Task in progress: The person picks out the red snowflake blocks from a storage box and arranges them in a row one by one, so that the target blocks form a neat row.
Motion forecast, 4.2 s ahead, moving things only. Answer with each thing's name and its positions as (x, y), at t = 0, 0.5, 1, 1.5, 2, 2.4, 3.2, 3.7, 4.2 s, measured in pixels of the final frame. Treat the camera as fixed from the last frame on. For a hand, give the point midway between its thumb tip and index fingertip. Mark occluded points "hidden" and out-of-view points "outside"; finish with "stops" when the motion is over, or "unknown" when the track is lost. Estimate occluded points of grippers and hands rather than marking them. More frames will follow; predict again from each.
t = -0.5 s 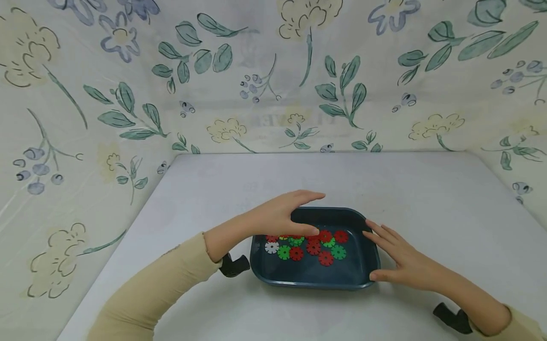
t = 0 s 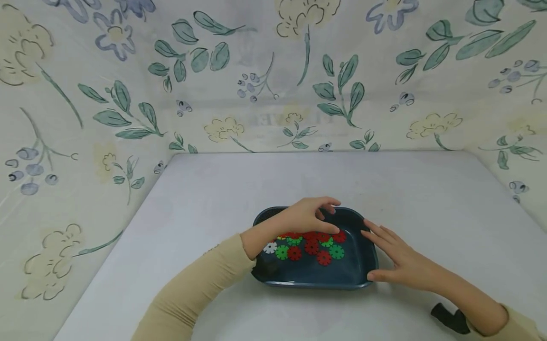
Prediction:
red snowflake block: (339, 238) (339, 238) (341, 237) (340, 237) (341, 242) (342, 245) (343, 235) (340, 220) (319, 189)
left hand: (335, 217) (339, 233) (337, 235) (336, 238) (337, 242) (339, 245) (341, 237) (337, 221) (315, 190)

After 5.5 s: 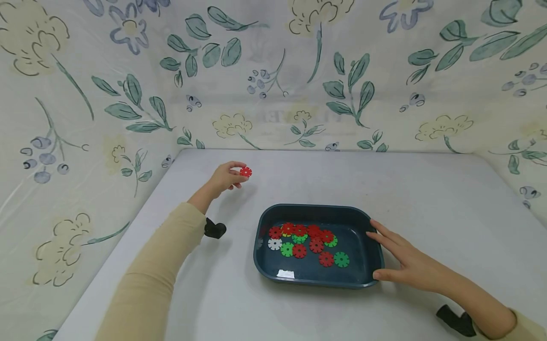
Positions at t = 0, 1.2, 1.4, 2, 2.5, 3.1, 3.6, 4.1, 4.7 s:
red snowflake block: (246, 172) (245, 191) stops
left hand: (241, 171) (238, 191) (238, 190) (245, 175) (291, 177) (329, 198) (333, 220) (328, 233) (325, 239)

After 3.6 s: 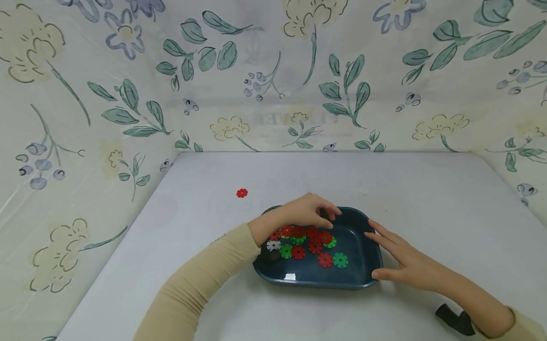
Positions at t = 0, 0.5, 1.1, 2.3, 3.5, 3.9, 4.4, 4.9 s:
red snowflake block: (326, 237) (326, 237) (323, 236) (320, 235) (304, 190) (278, 174) (260, 179) (253, 187)
left hand: (330, 221) (326, 234) (323, 240) (318, 244) (308, 195) (281, 177) (260, 179) (252, 188)

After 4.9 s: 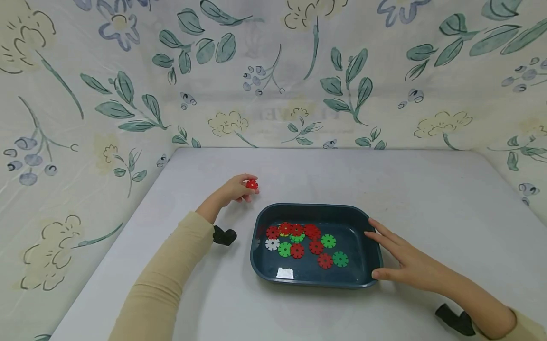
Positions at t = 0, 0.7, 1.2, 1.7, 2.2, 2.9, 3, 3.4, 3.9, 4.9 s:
left hand: (251, 185) (250, 190) (246, 190) (245, 190) (244, 190) (243, 171) (249, 171) (284, 183) (325, 222) (322, 260)

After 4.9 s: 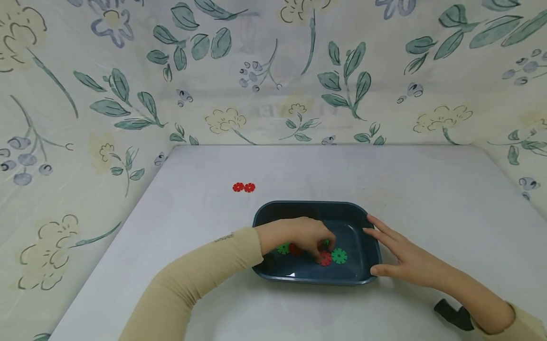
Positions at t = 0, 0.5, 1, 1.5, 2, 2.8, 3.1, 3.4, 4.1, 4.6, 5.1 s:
red snowflake block: (325, 259) (324, 258) (327, 257) (327, 245) (319, 220) (282, 176) (273, 174) (266, 179) (264, 188) stops
left hand: (320, 258) (319, 257) (322, 254) (324, 243) (314, 217) (277, 173) (268, 172) (262, 179) (258, 188) stops

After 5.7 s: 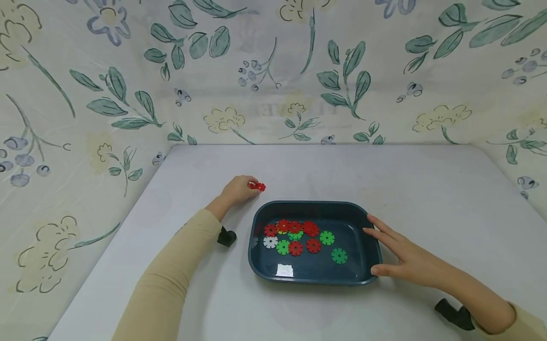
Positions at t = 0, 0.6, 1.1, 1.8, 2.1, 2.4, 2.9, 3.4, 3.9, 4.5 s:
red snowflake block: (311, 229) (311, 229) (311, 229) (311, 229) (311, 229) (314, 231) (315, 236) (321, 242) (325, 244) (330, 242)
left hand: (253, 187) (259, 157) (293, 181) (311, 220) (310, 225) (311, 230) (311, 236) (317, 241) (321, 247) (325, 244)

